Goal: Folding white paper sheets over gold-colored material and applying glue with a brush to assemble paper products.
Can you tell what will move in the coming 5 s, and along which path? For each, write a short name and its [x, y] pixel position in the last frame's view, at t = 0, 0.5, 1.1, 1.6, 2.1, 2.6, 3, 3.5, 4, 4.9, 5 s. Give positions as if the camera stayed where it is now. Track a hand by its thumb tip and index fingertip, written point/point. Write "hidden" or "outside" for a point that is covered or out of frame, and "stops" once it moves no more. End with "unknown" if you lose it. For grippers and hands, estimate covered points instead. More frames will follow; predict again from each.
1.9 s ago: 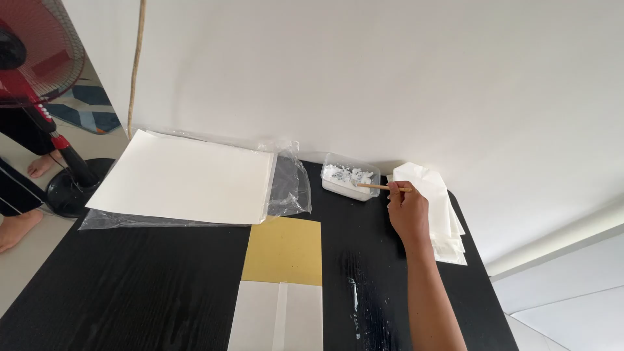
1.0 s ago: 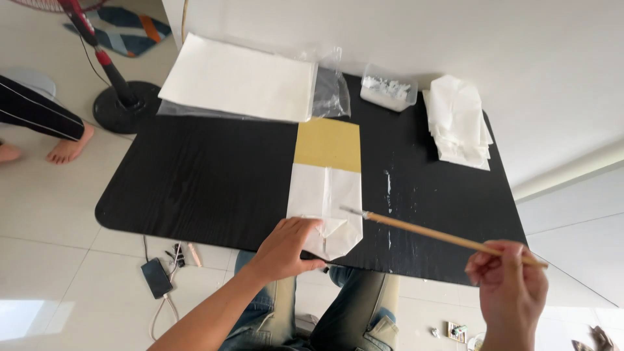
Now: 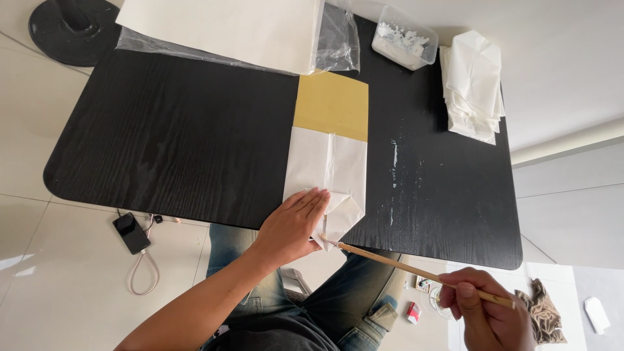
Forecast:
wooden glue brush: [417, 272] [421, 282] [453, 278] [422, 273] [423, 286] [415, 235] [401, 225] [399, 225] [416, 221] [422, 223] [423, 223]
left hand: [325, 244]/[329, 196] [318, 239]/[328, 195] [323, 245]/[328, 195] [322, 242]/[328, 194] [316, 236]/[329, 194] [317, 243]/[315, 191] stops
right hand: [462, 282]/[440, 282] [470, 288]/[448, 291] [514, 295]/[489, 292] [470, 280]/[446, 283] [475, 292]/[452, 296] [479, 224]/[453, 236] [456, 209]/[435, 224] [452, 207]/[432, 222] [472, 203]/[453, 216] [472, 202]/[455, 220] [474, 203]/[457, 221]

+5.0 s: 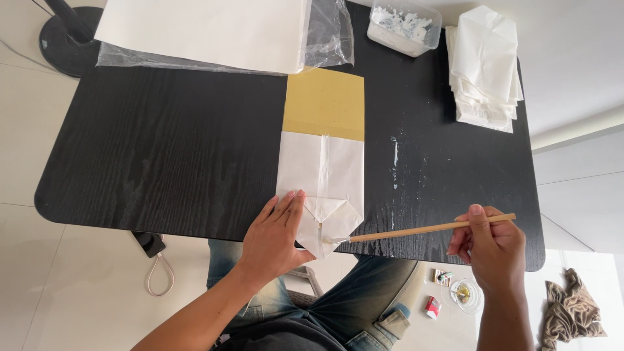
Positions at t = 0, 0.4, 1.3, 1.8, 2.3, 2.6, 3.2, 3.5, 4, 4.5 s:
wooden glue brush: [419, 230] [436, 234] [411, 314] [418, 317] [424, 320] [416, 332] [396, 281] [421, 291] [400, 268] [403, 261]
left hand: [315, 253]/[302, 196] [314, 256]/[303, 197] [332, 255]/[328, 203] [332, 253]/[327, 203] [331, 252]/[327, 204] [325, 255]/[323, 202] [308, 251]/[301, 205] [309, 247]/[302, 205] [308, 249]/[302, 205] [314, 250]/[300, 204]
right hand: [476, 207]/[457, 228] [492, 210]/[472, 232] [458, 334]/[436, 329] [464, 342]/[446, 333] outside/[454, 337] outside/[447, 346] [448, 295]/[428, 293] [474, 298]/[453, 299] [453, 271]/[430, 275] [456, 264]/[436, 269]

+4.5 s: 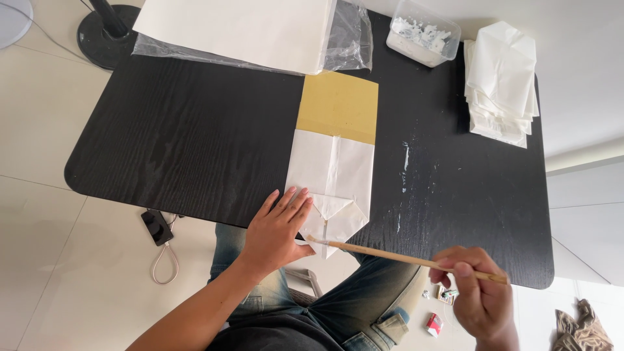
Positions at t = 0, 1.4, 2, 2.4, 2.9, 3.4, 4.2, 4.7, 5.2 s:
wooden glue brush: [408, 259] [426, 280] [424, 290] [425, 278] [423, 274] [432, 290] [423, 305] [423, 306] [435, 304]
left hand: [320, 246]/[310, 199] [322, 248]/[318, 204] [323, 244]/[338, 206] [323, 245]/[336, 204] [321, 251]/[332, 203] [325, 245]/[332, 203] [324, 245]/[332, 203] [330, 255]/[332, 202] [327, 252]/[334, 203]
right hand: [461, 266]/[439, 270] [480, 283]/[457, 289] [478, 301]/[454, 300] [478, 291]/[456, 292] [480, 290]/[458, 289] [497, 299]/[472, 303] [484, 317]/[460, 318] [483, 325]/[460, 325] [492, 327]/[469, 322]

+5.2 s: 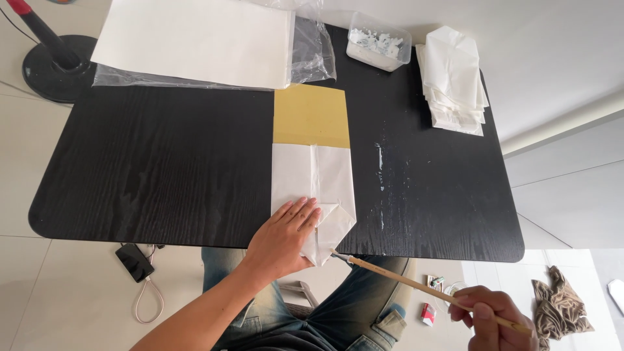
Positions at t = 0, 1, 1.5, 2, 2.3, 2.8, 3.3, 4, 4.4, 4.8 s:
wooden glue brush: [429, 291] [423, 290] [437, 282] [396, 249] [409, 246] [429, 243] [422, 246] [431, 250] [414, 253] [411, 254]
left hand: [320, 258]/[320, 210] [317, 255]/[320, 210] [315, 252]/[319, 210] [308, 263]/[313, 202] [311, 262]/[313, 201] [309, 265]/[314, 202] [308, 261]/[314, 203] [310, 265]/[314, 202] stops
right hand: [482, 302]/[461, 301] [474, 297]/[454, 302] [505, 290]/[472, 301] [451, 236]/[432, 252] [460, 233]/[445, 249] [486, 230]/[466, 246] [471, 234]/[456, 250] [484, 236]/[465, 252] [466, 239]/[451, 256] [466, 239]/[449, 255]

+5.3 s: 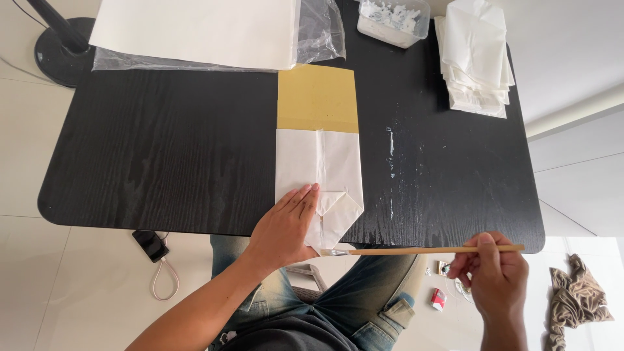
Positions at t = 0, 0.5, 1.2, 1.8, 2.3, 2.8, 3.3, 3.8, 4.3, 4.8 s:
wooden glue brush: [423, 251] [437, 253] [441, 35] [434, 45] stops
folded white paper bag: [320, 182] [320, 182] [320, 182] [316, 179] [309, 201] [307, 202] [307, 206] [312, 262] stops
gold cardboard sheet: [318, 101] [318, 101] [318, 101] [318, 101] [312, 116] [316, 125] [327, 121] [304, 193] [308, 200] [310, 200]
left hand: [320, 252]/[319, 190] [324, 252]/[320, 192] [333, 219]/[325, 172] [319, 218]/[332, 186] [319, 264]/[311, 232] [345, 238]/[319, 189] [345, 241]/[319, 189] [283, 266]/[276, 251] [333, 236]/[306, 189] [323, 241]/[306, 197]
right hand: [484, 236]/[464, 253] [501, 242]/[480, 257] [463, 40]/[451, 40] [430, 90]/[451, 84] [326, 250]/[326, 224] [327, 91]/[340, 83] [343, 83]/[359, 90] [307, 221]/[316, 207] [329, 182]/[326, 178] [317, 135]/[332, 146]

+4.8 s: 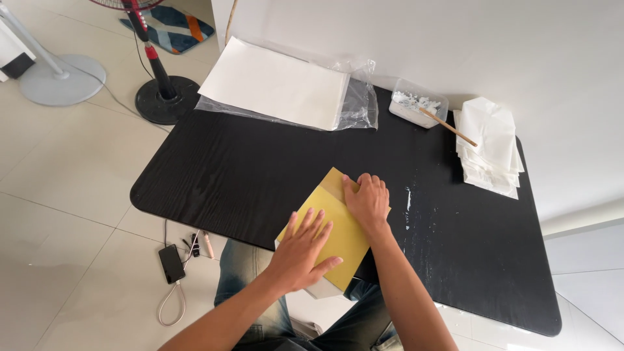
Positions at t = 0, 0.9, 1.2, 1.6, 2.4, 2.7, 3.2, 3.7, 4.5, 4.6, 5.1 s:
folded white paper bag: [322, 289] [312, 280] [312, 283] [307, 289] [303, 289] [299, 292] [271, 294] [301, 272] [479, 202] [534, 173] [498, 134]
gold cardboard sheet: [332, 230] [333, 232] [336, 232] [337, 230] [342, 226] [346, 216] [347, 209] [347, 209] [346, 209] [340, 210] [347, 204]
left hand: [340, 259]/[331, 222] [309, 282]/[296, 304] [312, 287]/[301, 307] [294, 309]/[278, 335] [277, 275]/[283, 279] [264, 295]/[276, 294] [238, 297]/[247, 285] [264, 260]/[272, 253] [329, 228]/[331, 200] [321, 231]/[321, 206] [333, 228]/[328, 207]
right hand: [347, 178]/[358, 189] [349, 179]/[360, 193] [354, 176]/[362, 193] [355, 174]/[363, 191] [332, 222]/[350, 197] [338, 212]/[354, 188] [308, 265]/[307, 240] [346, 263]/[343, 265] [524, 215]/[529, 211] [554, 192]/[564, 190] [505, 138]/[524, 151]

